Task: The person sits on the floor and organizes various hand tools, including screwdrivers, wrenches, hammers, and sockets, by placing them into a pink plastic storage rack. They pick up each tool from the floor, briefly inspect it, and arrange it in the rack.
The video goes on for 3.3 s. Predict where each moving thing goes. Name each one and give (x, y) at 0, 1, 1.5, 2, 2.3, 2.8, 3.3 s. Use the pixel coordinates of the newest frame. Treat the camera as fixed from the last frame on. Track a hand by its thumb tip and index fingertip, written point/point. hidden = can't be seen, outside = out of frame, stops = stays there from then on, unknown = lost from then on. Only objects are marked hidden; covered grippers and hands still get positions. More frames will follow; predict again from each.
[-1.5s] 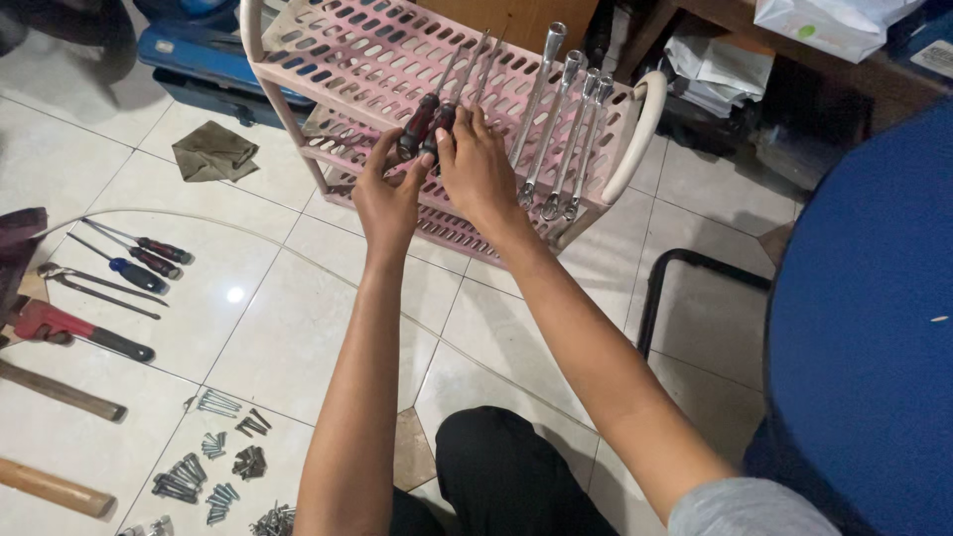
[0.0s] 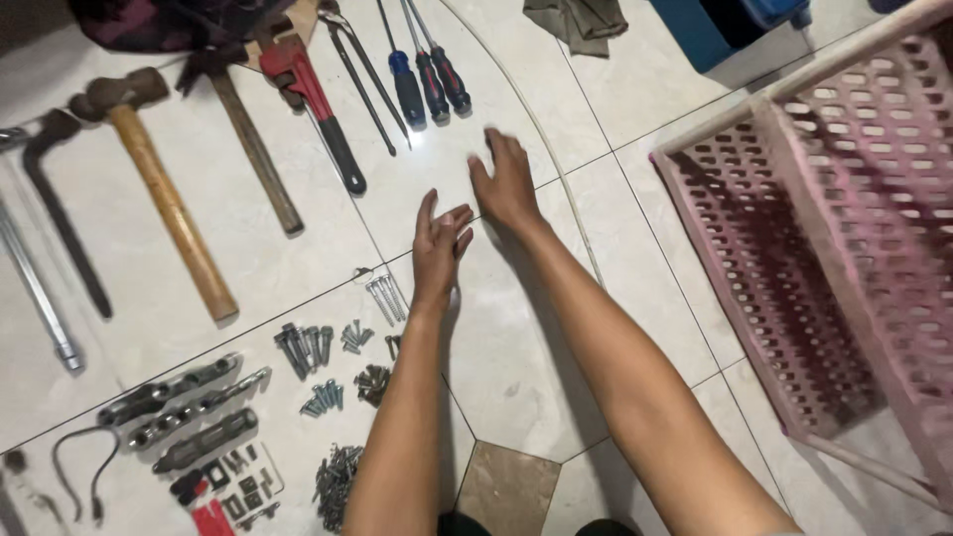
red and black Phillips screwdriver: (442, 63) (511, 305) (592, 490) outside outside outside outside
left hand: (448, 215)/(434, 192) (491, 270)/(490, 255) (493, 406)/(500, 383) (525, 510)/(535, 479) outside/(648, 532) outside outside
right hand: (472, 159)/(488, 130) (529, 334)/(528, 321) outside/(637, 501) outside outside outside outside

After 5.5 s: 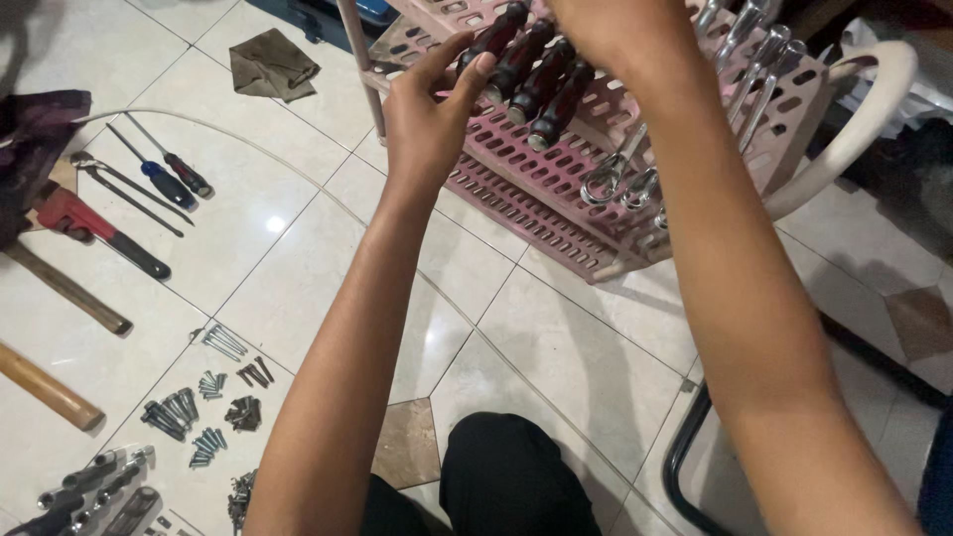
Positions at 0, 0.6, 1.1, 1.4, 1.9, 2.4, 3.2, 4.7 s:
red and black Phillips screwdriver: (503, 25) (504, 27) (510, 19) (541, 18) stops
red and black flathead screwdriver: (176, 164) (176, 164) (176, 164) (176, 164) (176, 164) (176, 164) hidden (454, 428)
left hand: (493, 60)/(466, 28) (509, 86)/(475, 29) (531, 109)/(480, 28) (557, 99)/(489, 12) (411, 427)/(418, 397) (277, 349)/(279, 331) (197, 217)/(211, 201) (353, 393)/(364, 372)
right hand: outside (550, 128)/(570, 55) (546, 131)/(574, 64) (561, 135)/(596, 58) (416, 445)/(410, 396) (332, 372)/(328, 356) (200, 167)/(222, 170) (520, 464)/(507, 449)

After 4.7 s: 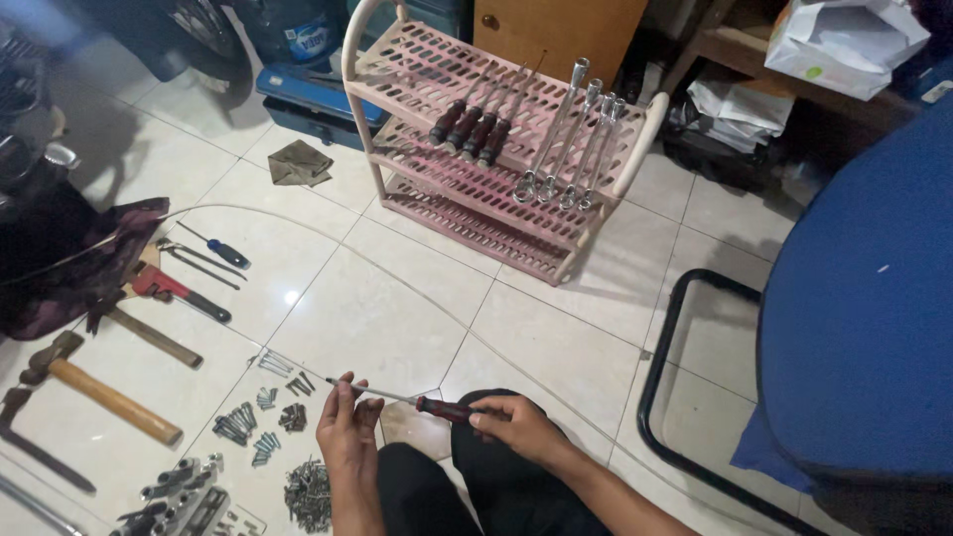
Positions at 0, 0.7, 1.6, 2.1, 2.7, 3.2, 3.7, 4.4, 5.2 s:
red and black Phillips screwdriver: (456, 112) (456, 112) (456, 112) (456, 112) (451, 117) (449, 117) (441, 111) (430, 103) (433, 89)
red and black flathead screwdriver: (421, 404) (447, 375) (490, 309) (526, 163) (522, 175) (521, 171) (522, 145) (476, 108) (465, 127)
red and black screwdriver: (472, 118) (472, 118) (472, 118) (472, 118) (472, 118) (467, 128) (461, 114) (445, 122) (450, 106)
left hand: (340, 386)/(350, 375) (445, 403)/(446, 368) (487, 363)/(477, 327) (443, 150)/(412, 144) (451, 146)/(434, 128) (454, 144)/(438, 131) (459, 126)/(441, 131) (423, 113)/(408, 113) (447, 146)/(443, 114)
right hand: (473, 419)/(465, 416) (498, 384)/(498, 380) (504, 292)/(487, 285) (534, 141)/(524, 139) (529, 153)/(518, 151) (527, 150)/(517, 148) (528, 123)/(517, 122) (476, 87)/(491, 75) (470, 90)/(477, 99)

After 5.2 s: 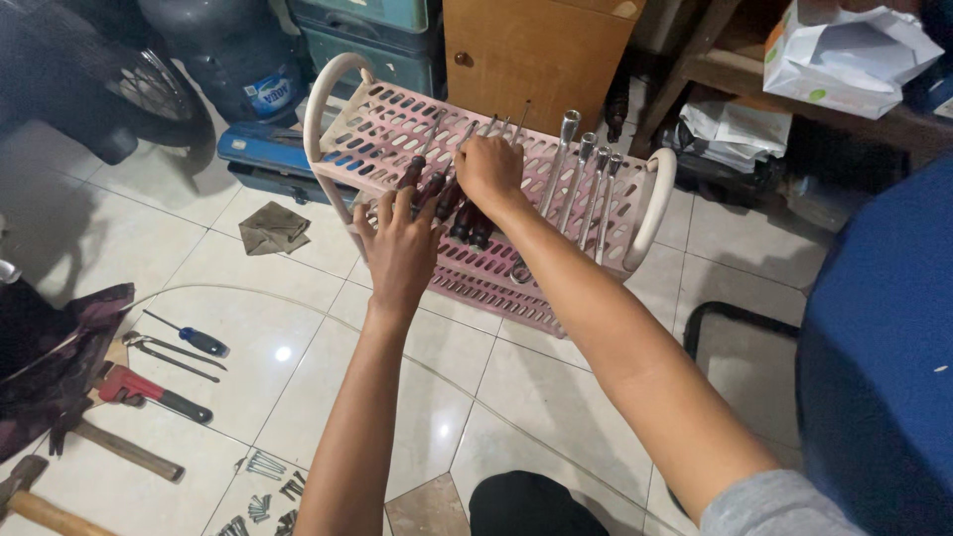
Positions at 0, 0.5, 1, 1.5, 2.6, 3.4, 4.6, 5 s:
left hand: (441, 230)/(432, 197) (442, 229)/(431, 203) (407, 233)/(410, 208) (414, 232)/(414, 210) (425, 235)/(411, 213) (410, 195)/(403, 186) outside/(354, 535) (241, 443)/(248, 440)
right hand: (456, 153)/(465, 161) (452, 166)/(461, 169) (435, 226)/(449, 189) (442, 245)/(451, 198) (441, 262)/(446, 186) (462, 335)/(462, 295) outside (254, 454)/(251, 434)

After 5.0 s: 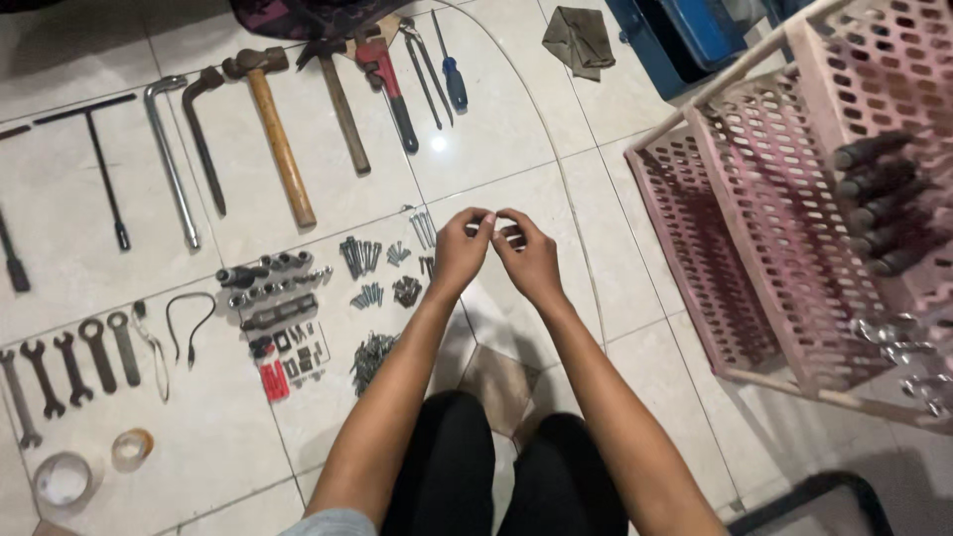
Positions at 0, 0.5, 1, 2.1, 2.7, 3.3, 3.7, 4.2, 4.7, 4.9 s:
blue and black screwdriver: (450, 67) (436, 72) (498, 145) (650, 475) outside (887, 337) (915, 108) (900, 131) (906, 140) (919, 141)
left hand: (493, 215)/(490, 215) (450, 74)/(430, 72) (526, 150)/(504, 139) outside/(640, 492) outside (932, 446)/(950, 378) (894, 157)/(922, 106) (877, 161)/(900, 125) (875, 160)/(896, 125) (885, 164)/(899, 126)
right hand: (494, 233)/(500, 214) (451, 103)/(463, 95) (505, 180)/(520, 176) outside/(787, 480) outside outside outside (936, 121)/(934, 119) outside/(942, 134) (952, 133)/(947, 131)

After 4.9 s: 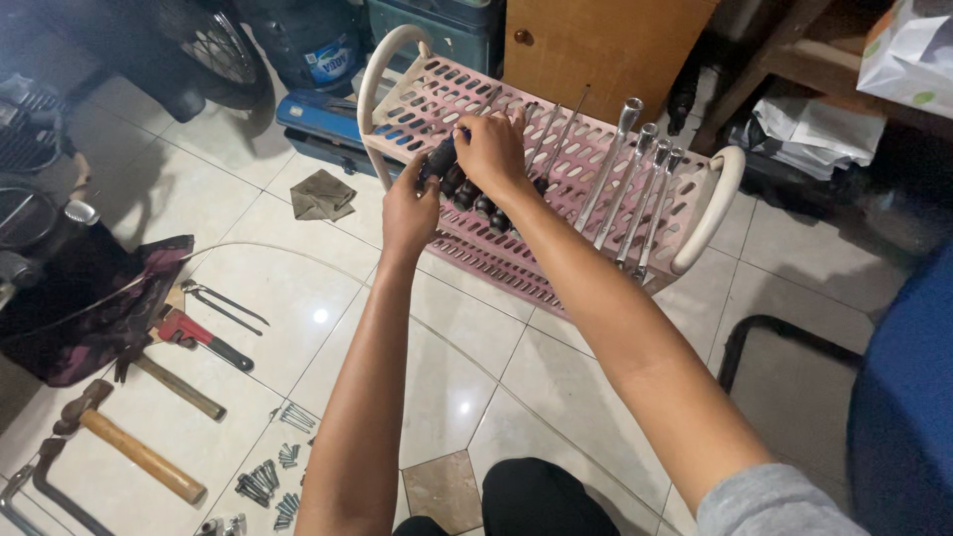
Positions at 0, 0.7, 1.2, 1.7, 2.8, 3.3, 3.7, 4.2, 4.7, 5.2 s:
long steel pincers: (223, 305) (223, 305) (223, 305) (223, 305) (223, 305) (221, 327) (297, 381) (334, 472) (364, 506) outside
left hand: (434, 177)/(423, 152) (468, 467)/(481, 457) outside outside (216, 376)/(220, 373) (232, 347)/(222, 357) (271, 368)/(267, 367) (232, 491)/(255, 469) outside outside
right hand: (457, 130)/(459, 129) (482, 449)/(475, 442) outside outside (231, 367)/(240, 339) (257, 354)/(249, 331) (309, 414)/(313, 415) (388, 483)/(386, 492) (442, 495)/(433, 495) outside

